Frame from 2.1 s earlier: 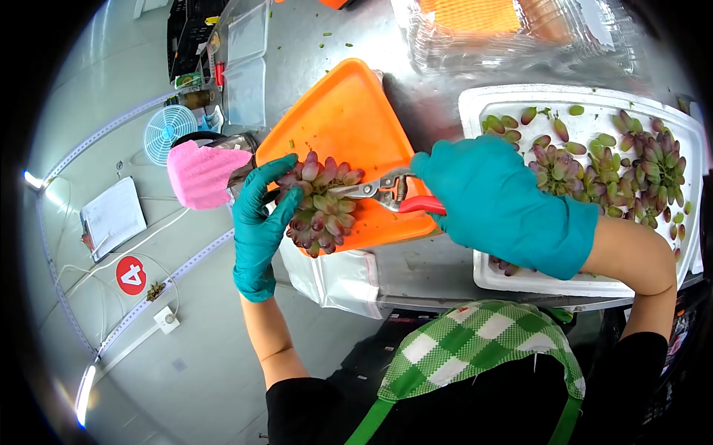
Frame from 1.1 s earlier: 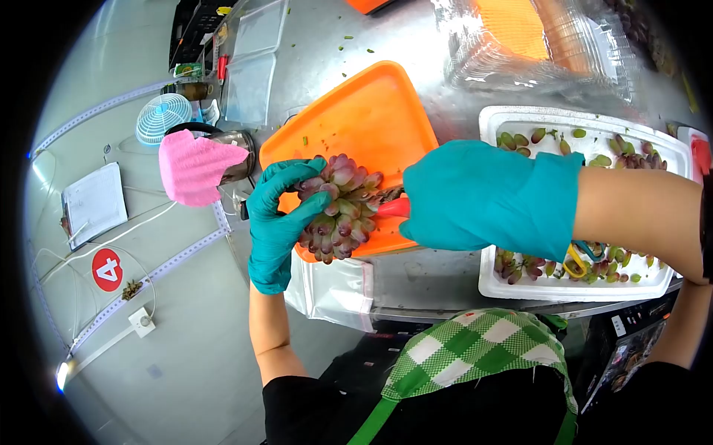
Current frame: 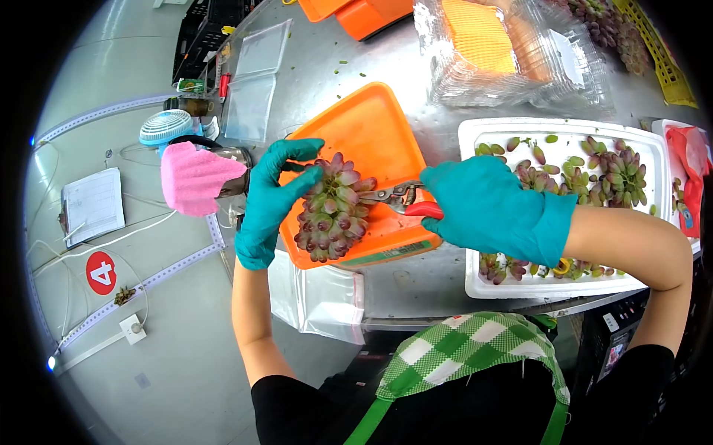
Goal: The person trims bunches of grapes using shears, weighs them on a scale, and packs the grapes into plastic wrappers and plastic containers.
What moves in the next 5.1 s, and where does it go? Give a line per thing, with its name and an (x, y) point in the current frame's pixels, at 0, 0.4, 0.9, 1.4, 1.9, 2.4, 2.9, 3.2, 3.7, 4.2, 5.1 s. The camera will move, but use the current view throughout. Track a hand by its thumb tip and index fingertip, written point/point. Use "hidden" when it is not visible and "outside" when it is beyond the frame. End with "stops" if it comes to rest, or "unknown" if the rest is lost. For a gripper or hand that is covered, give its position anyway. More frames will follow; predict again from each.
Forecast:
red-handled pruning shears: (403, 198) (404, 196) (404, 195) (392, 193) (407, 193) (509, 199) (571, 251) (564, 244) (600, 257) (440, 279) (392, 253)
large bunch of purple-green grapes: (333, 208) (335, 217) (335, 211) (333, 212) (341, 204) (335, 216) (329, 225) (329, 225) (329, 225) (332, 227) (336, 221)
medium cluster of greenish grapes: hidden hidden hidden hidden hidden (422, 149) (543, 171) (535, 166) (527, 158) stops
left hand: (319, 176)/(317, 144) (355, 200)/(366, 164) (334, 178)/(349, 152) (333, 183)/(342, 150) (350, 252)/(311, 177) (339, 258)/(288, 186) (425, 334)/(426, 318) (431, 340)/(432, 326) (419, 333)/(417, 321) (303, 233)/(296, 210) (318, 215)/(324, 197)
right hand: (436, 227)/(443, 192) (437, 224)/(444, 190) (440, 220)/(444, 190) (429, 210)/(426, 181) (441, 215)/(440, 179) (518, 241)/(529, 186) (561, 273)/(584, 243) (561, 269)/(588, 244) (594, 295)/(614, 244) (438, 319)/(448, 285) (394, 286)/(427, 263)

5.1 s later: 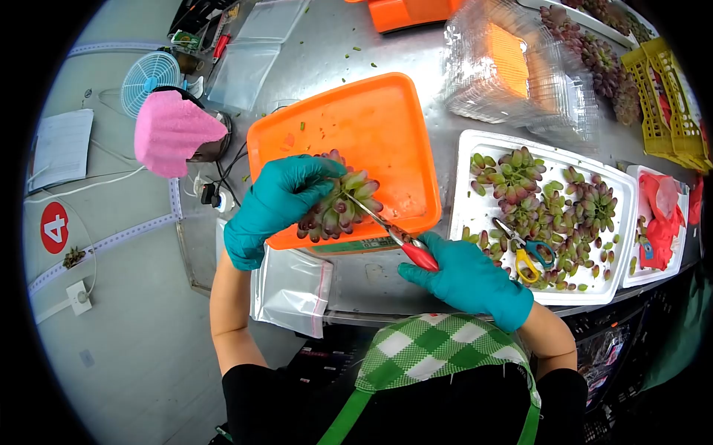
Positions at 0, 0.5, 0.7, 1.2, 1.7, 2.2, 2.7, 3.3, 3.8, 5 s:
red-handled pruning shears: (399, 238) (393, 239) (390, 239) (427, 225) (466, 233) (401, 180) (396, 160) (361, 126) (410, 149) (529, 270)
large bunch of purple-green grapes: (338, 199) (338, 202) (336, 203) (327, 204) (341, 198) (334, 186) (263, 216) (301, 262) (300, 246) (320, 187)
left hand: (327, 188)/(338, 169) (325, 190)/(339, 172) (325, 190)/(335, 176) (293, 174)/(295, 147) (348, 242)/(308, 165) (327, 229)/(321, 152) (256, 204)/(291, 168) (248, 241)/(292, 232) (251, 227)/(294, 202) (272, 278)/(284, 265)
right hand: (403, 270)/(427, 253) (396, 272)/(427, 259) (389, 271)/(422, 263) (421, 259)/(436, 248) (460, 263)/(458, 248) (377, 200)/(372, 194) (350, 270)/(341, 206) (388, 153)/(391, 122) (425, 177)/(433, 155) (523, 303)/(547, 277)

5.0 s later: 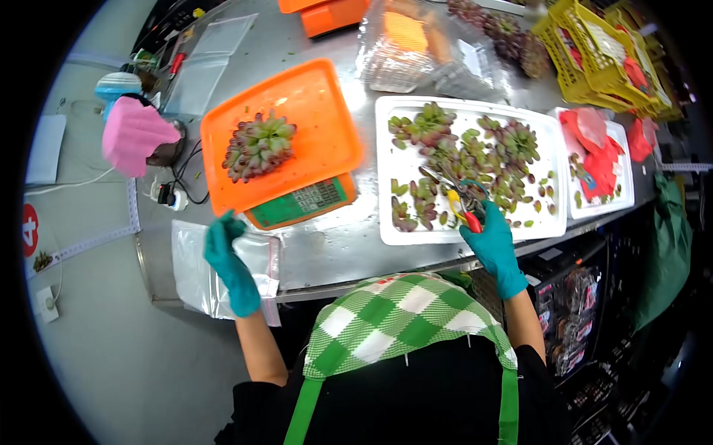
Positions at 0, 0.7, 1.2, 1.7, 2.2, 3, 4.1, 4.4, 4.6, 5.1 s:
red-handled pruning shears: (459, 197) (461, 251) (482, 253) (478, 251) (469, 243) (474, 234) (468, 226) (467, 219) (465, 210) (357, 144)
small cluster of grapes: (424, 202) (424, 202) (424, 202) (428, 203) (432, 208) (433, 212) (420, 204) (421, 200) (417, 197) (313, 143)
left hand: (219, 224)/(230, 214) (379, 252)/(380, 243) (427, 224)/(412, 216) (423, 219)/(417, 215) (434, 204)/(429, 206) (431, 195)/(431, 177) (401, 190)/(404, 172) (402, 191)/(402, 170) (388, 191)/(390, 167) (400, 237)/(410, 236)
right hand: (463, 228)/(480, 201) (463, 275)/(479, 252) (479, 276)/(496, 265) (476, 274)/(490, 253) (472, 270)/(487, 239) (488, 262)/(504, 232) (480, 256)/(492, 220) (489, 243)/(498, 211) (488, 235)/(493, 202) (384, 161)/(379, 131)

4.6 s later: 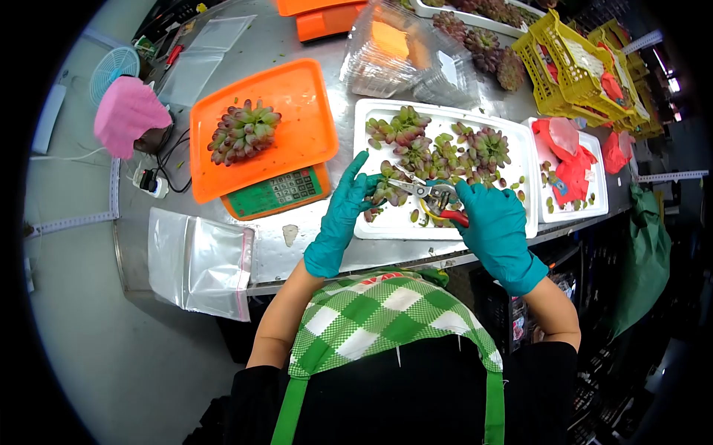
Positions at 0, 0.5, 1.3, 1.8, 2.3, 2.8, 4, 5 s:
red-handled pruning shears: (435, 197) (321, 132) (427, 189) (427, 198) (426, 206) (406, 213) hidden hidden
small cluster of grapes: (389, 187) (295, 133) (285, 131) stops
clear plastic bag: (200, 263) (200, 263) (200, 263) (200, 263) (200, 263) (200, 263) (200, 263) (183, 280)
left hand: (361, 173)/(365, 156) (371, 225)/(381, 227) (386, 228)/(391, 232) (385, 240)/(397, 233) (381, 238)/(388, 225) (344, 274)/(345, 264) (250, 313)/(255, 307) (232, 311)/(237, 303)
right hand: (457, 222)/(462, 188) (359, 148)/(356, 119) (438, 213)/(456, 185) (439, 227)/(458, 201) (441, 235)/(455, 197) (407, 225)/(417, 187) (218, 274)/(201, 271) (177, 269)/(176, 265)

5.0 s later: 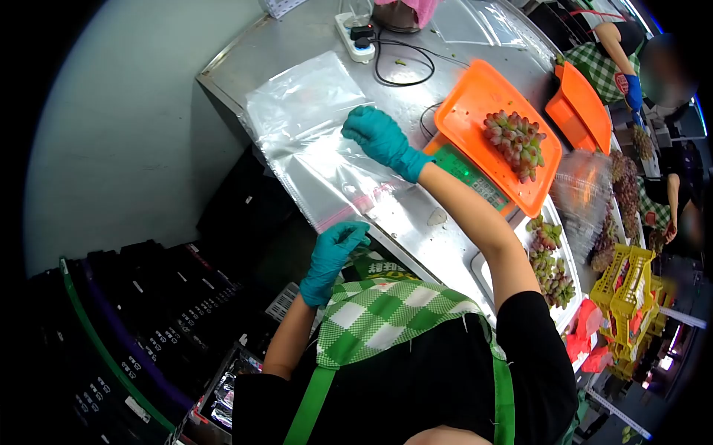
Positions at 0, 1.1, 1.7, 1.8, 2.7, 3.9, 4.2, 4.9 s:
large bunch of purple-green grapes: (514, 141) (514, 141) (514, 141) (514, 141) (514, 141) (514, 141) (514, 141) (558, 145)
clear plastic bag: (317, 145) (510, 96) (593, 158) (609, 152) (619, 122) outside (480, 24) (505, 31)
left hand: (360, 231)/(366, 228) (534, 236)/(570, 222) (561, 256)/(607, 231) (553, 240)/(595, 213) (563, 185)/(583, 141) (503, 50)/(512, 48) (536, 87)/(539, 97) (553, 105)/(554, 111)
right hand: (345, 136)/(346, 131) (527, 140)/(517, 101) (641, 151)/(640, 126) (662, 165)/(664, 144) (669, 154)/(695, 170) (504, 204)/(518, 167) (519, 161)/(512, 159) (562, 155)/(559, 144)

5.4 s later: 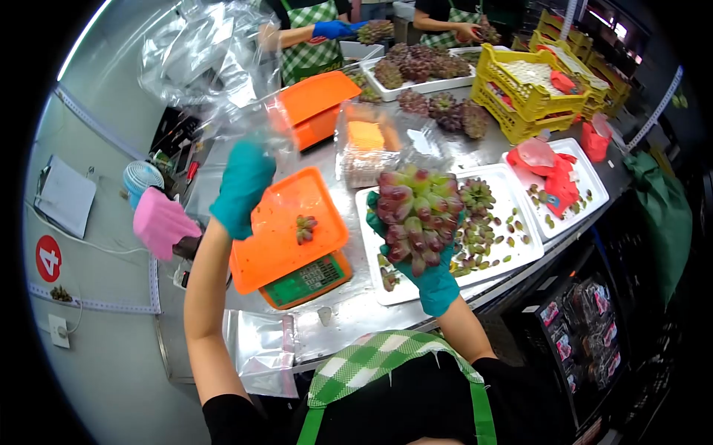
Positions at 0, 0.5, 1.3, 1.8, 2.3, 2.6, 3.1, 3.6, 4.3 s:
large bunch of purple-green grapes: (418, 216) (561, 230) (473, 245) (498, 201) (500, 180) (496, 189) (454, 198) (447, 183) (447, 188)
clear plastic bag: (214, 72) (452, 193) (500, 171) (519, 172) (503, 184) (492, 193) (466, 204) (452, 183) (449, 196)
left hand: (276, 154)/(277, 140) (441, 171)/(446, 160) (472, 215)/(484, 181) (464, 259)/(504, 218) (476, 285)/(509, 255) (460, 290)/(475, 234) (462, 183)/(442, 129) (421, 249)/(432, 241) (394, 215)/(426, 209)
right hand: (460, 205)/(397, 189) (582, 242)/(546, 203) (486, 236)/(485, 220) (515, 220)/(495, 192) (510, 182)/(493, 166) (498, 187)/(493, 169) (456, 201)/(458, 179) (481, 187)/(453, 173) (476, 197)/(449, 184)

